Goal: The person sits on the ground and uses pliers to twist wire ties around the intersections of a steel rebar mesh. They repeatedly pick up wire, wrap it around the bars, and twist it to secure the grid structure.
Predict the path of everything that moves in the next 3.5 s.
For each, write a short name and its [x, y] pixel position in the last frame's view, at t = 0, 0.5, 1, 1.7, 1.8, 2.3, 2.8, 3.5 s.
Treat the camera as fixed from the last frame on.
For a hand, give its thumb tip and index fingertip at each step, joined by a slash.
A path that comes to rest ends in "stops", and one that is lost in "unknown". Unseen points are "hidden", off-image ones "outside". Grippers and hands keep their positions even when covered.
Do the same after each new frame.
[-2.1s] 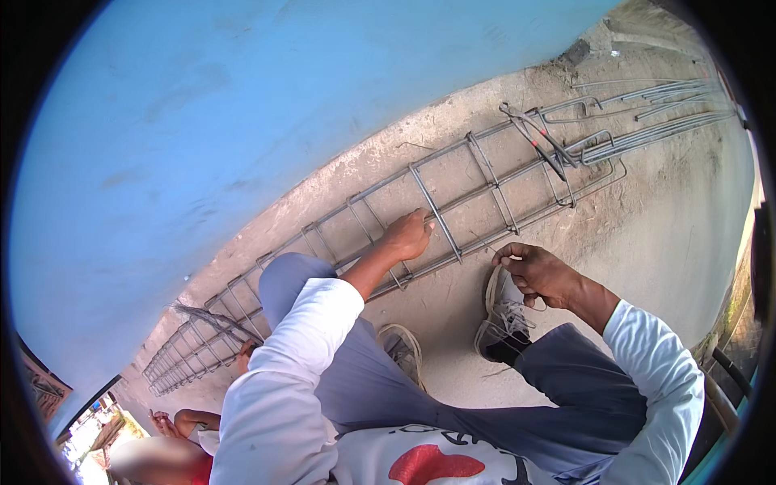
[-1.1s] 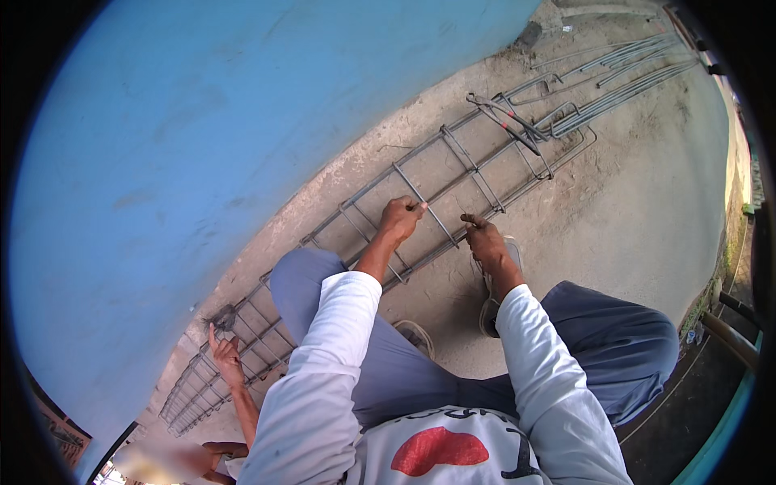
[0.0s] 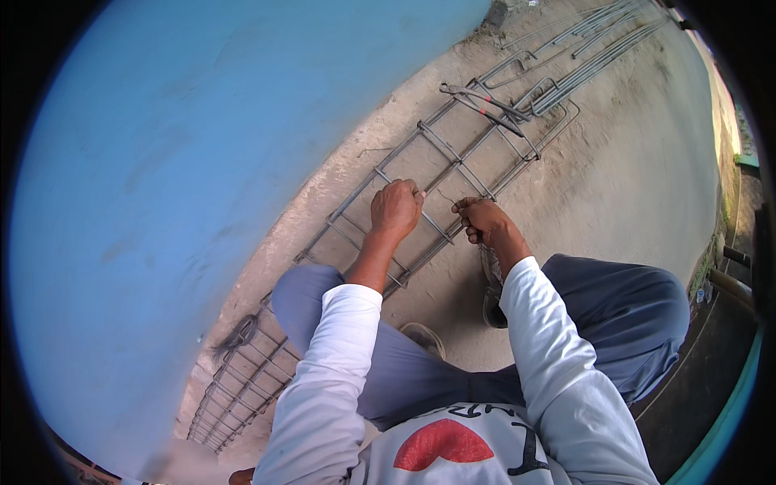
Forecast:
long bent piece of thin tie wire: [475, 249] [454, 265] [450, 254] [455, 265] [456, 266] [492, 244] [484, 232] [489, 231]
left hand: [421, 199]/[415, 196] [437, 225]/[433, 221] [449, 214]/[442, 213] [448, 257]/[449, 248] [439, 243]/[436, 237] [441, 239]/[440, 241] [443, 242]/[443, 240] [442, 250]/[436, 239]
right hand: [462, 210]/[455, 211] [454, 258]/[450, 250] [451, 236]/[447, 231] [453, 238]/[447, 238] [452, 241]/[447, 239] [450, 244]/[447, 243] [449, 245]/[453, 243] [452, 245]/[454, 245]

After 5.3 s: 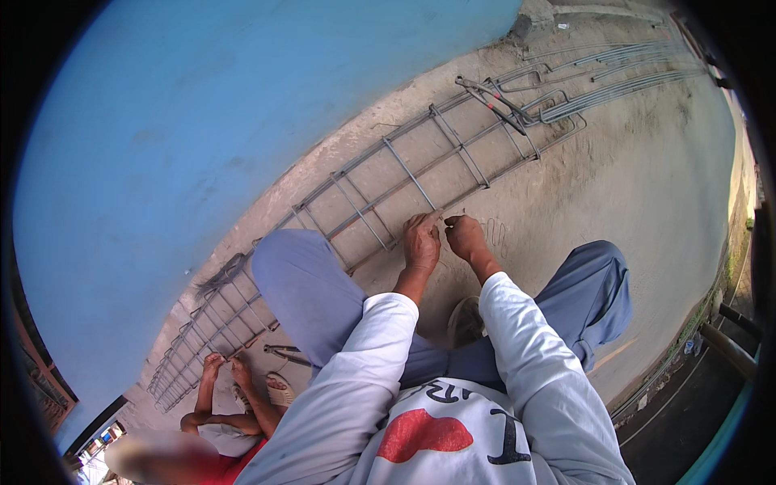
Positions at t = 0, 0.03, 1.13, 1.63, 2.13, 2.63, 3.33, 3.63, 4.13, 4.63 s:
pliers with red and black handles: [492, 101] [492, 101] [492, 101] [486, 101] [490, 121] [479, 216] [469, 225] [471, 244] stops
long bent piece of thin tie wire: [492, 232] [494, 230] [481, 264] [480, 257] [481, 259] [486, 258] [476, 256] [466, 257] [464, 257] [464, 264]
left hand: [435, 224]/[438, 215] [434, 222]/[436, 213] [441, 221]/[435, 213] [432, 216]/[428, 211] [434, 205]/[430, 204] [434, 196]/[435, 203] [435, 193]/[439, 202] [430, 189]/[438, 199] [424, 191]/[432, 200] [457, 220]/[461, 230]
right hand: [449, 228]/[444, 223] [450, 228]/[446, 224] [455, 241]/[451, 247] [509, 124]/[505, 97] [497, 147]/[508, 150] [503, 236]/[488, 211] [492, 241]/[493, 218] [484, 267]/[499, 245] [488, 261]/[492, 249] [479, 262]/[480, 276]

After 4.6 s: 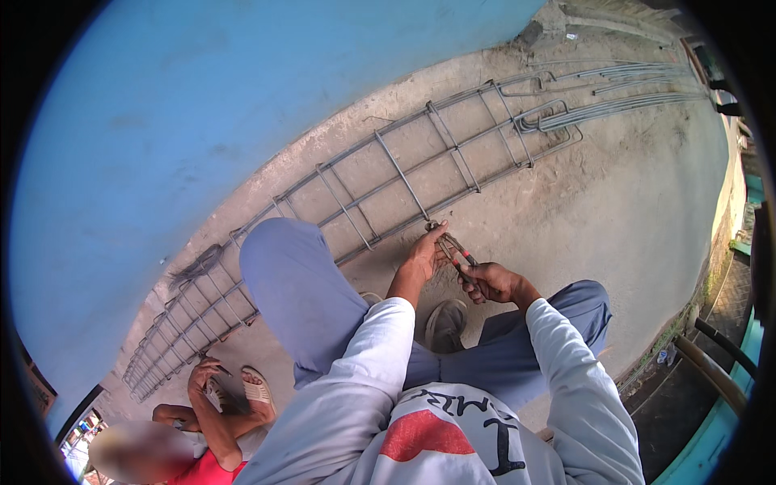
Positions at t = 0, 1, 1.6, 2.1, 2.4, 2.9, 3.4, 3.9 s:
long bent piece of thin tie wire: [449, 269] [463, 268] [456, 269] [450, 273] [451, 274] [474, 254] [473, 263] [452, 283]
left hand: [445, 223]/[448, 233] [460, 218]/[461, 225] [453, 219]/[455, 226] [459, 224]/[459, 233] [456, 218]/[461, 222] [456, 215]/[461, 223] [455, 220]/[460, 225] [454, 224]/[452, 237]
right hand: [464, 268]/[464, 282] [470, 276]/[483, 263] [466, 283]/[474, 278] [455, 279]/[463, 289] [457, 286]/[459, 290] [471, 279]/[481, 268] [463, 278]/[463, 290] [473, 263]/[461, 288]

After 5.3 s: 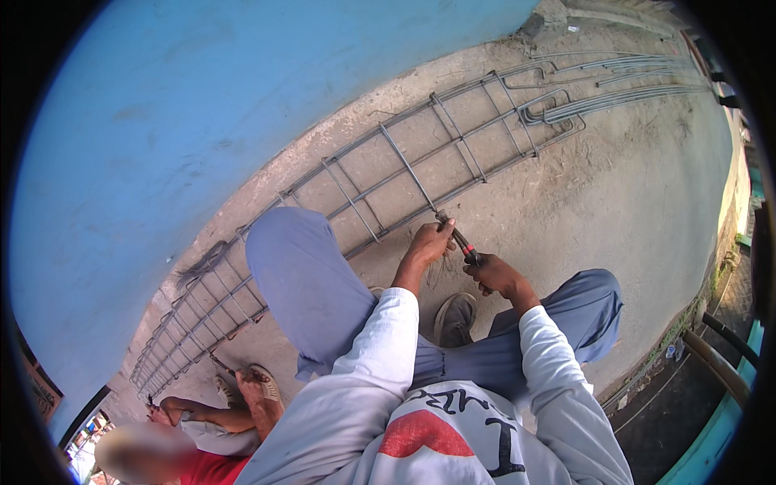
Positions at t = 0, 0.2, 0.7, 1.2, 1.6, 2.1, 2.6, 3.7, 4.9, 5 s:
pliers with red and black handles: [463, 245] [463, 248] [467, 245] [487, 238] [477, 232] [482, 162] stops
long bent piece of thin tie wire: [441, 269] [439, 268] [449, 272] [457, 275] [444, 254] [449, 236] [480, 234] [419, 154] [432, 173] hidden
left hand: [453, 219]/[451, 238] [454, 214]/[448, 233] [456, 223]/[451, 234] [444, 222]/[447, 231] [448, 210]/[449, 222] [470, 206]/[465, 211] [482, 229]/[463, 235] [414, 132]/[418, 142] [374, 127]/[375, 127] [378, 126]/[378, 127]
right hand: [465, 270]/[471, 273] [456, 272]/[468, 281] [471, 267]/[477, 272] [481, 254]/[479, 255] [482, 252]/[483, 251] [472, 195]/[466, 190] [544, 180]/[533, 175] [428, 160]/[421, 170] [419, 148]/[415, 151] [414, 145]/[407, 146]

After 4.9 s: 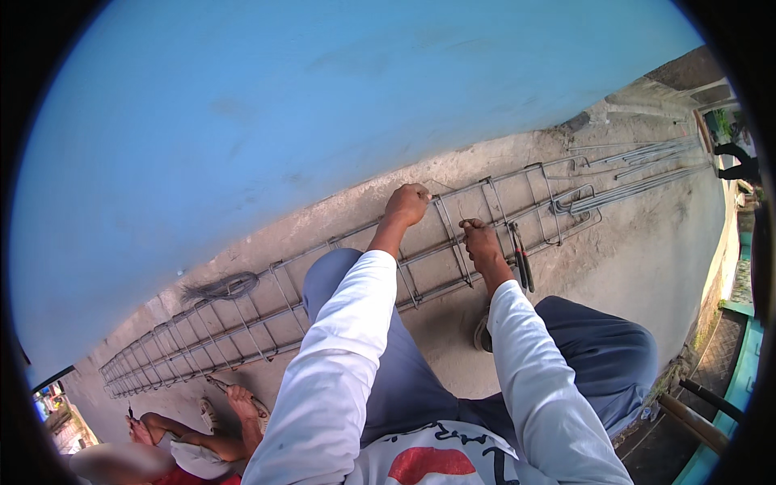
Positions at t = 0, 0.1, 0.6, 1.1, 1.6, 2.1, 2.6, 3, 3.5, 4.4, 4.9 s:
long bent piece of thin tie wire: [470, 249] hidden hidden hidden hidden hidden hidden hidden hidden [478, 146] [500, 146]
left hand: [428, 195]/[426, 194] [431, 195]/[427, 194] [428, 187]/[427, 193] [429, 180]/[429, 186] [431, 202]/[433, 203] [430, 207]/[434, 205] [433, 207]/[436, 204] [437, 206]/[438, 199] [434, 205]/[440, 197] [445, 200]/[429, 190] [443, 197]/[430, 191]
right hand: [463, 223]/[458, 224] [459, 219]/[451, 219] [439, 205]/[434, 209] [436, 204]/[441, 209] [437, 203]/[443, 208] [437, 202]/[447, 209] [439, 200]/[452, 209] [436, 198]/[451, 209] [440, 203]/[446, 206] [436, 181]/[439, 183] [457, 180]/[455, 182]

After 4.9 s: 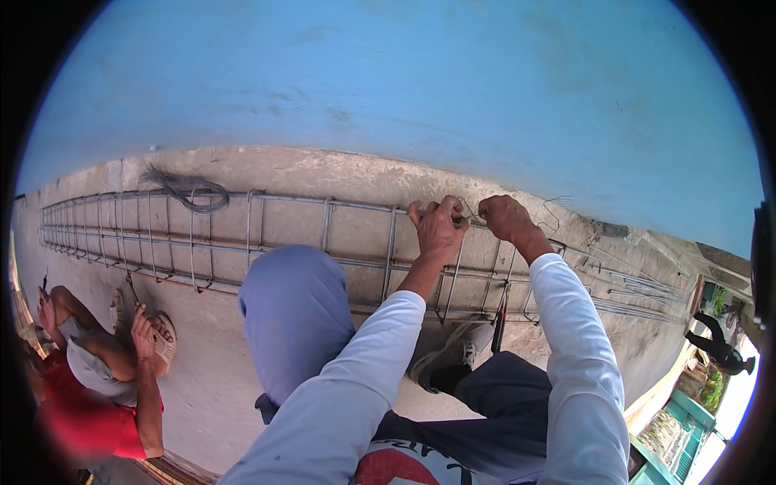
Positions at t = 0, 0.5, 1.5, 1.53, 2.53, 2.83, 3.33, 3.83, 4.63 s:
pliers with red and black handles: [500, 320] [500, 320] [509, 317] [512, 314] [512, 231] [508, 228] [508, 224] stops
long bent piece of thin tie wire: [548, 212] [551, 204] [532, 207] [527, 201] [545, 204] [544, 196] [536, 185] [539, 186] [528, 177]
left hand: [466, 222]/[459, 209] [471, 227]/[468, 215] [457, 229]/[455, 213] [457, 228]/[455, 212] [460, 224]/[461, 222] [461, 222]/[463, 222] [456, 222]/[469, 223] [457, 217]/[467, 220] [505, 231]/[495, 189]
right hand: [488, 214]/[484, 214] [477, 213]/[475, 209] [492, 326]/[504, 319] [495, 327]/[506, 321] [542, 244]/[519, 224] [546, 237]/[517, 218] [546, 235]/[515, 211] [545, 223]/[516, 198] [530, 233]/[539, 225]

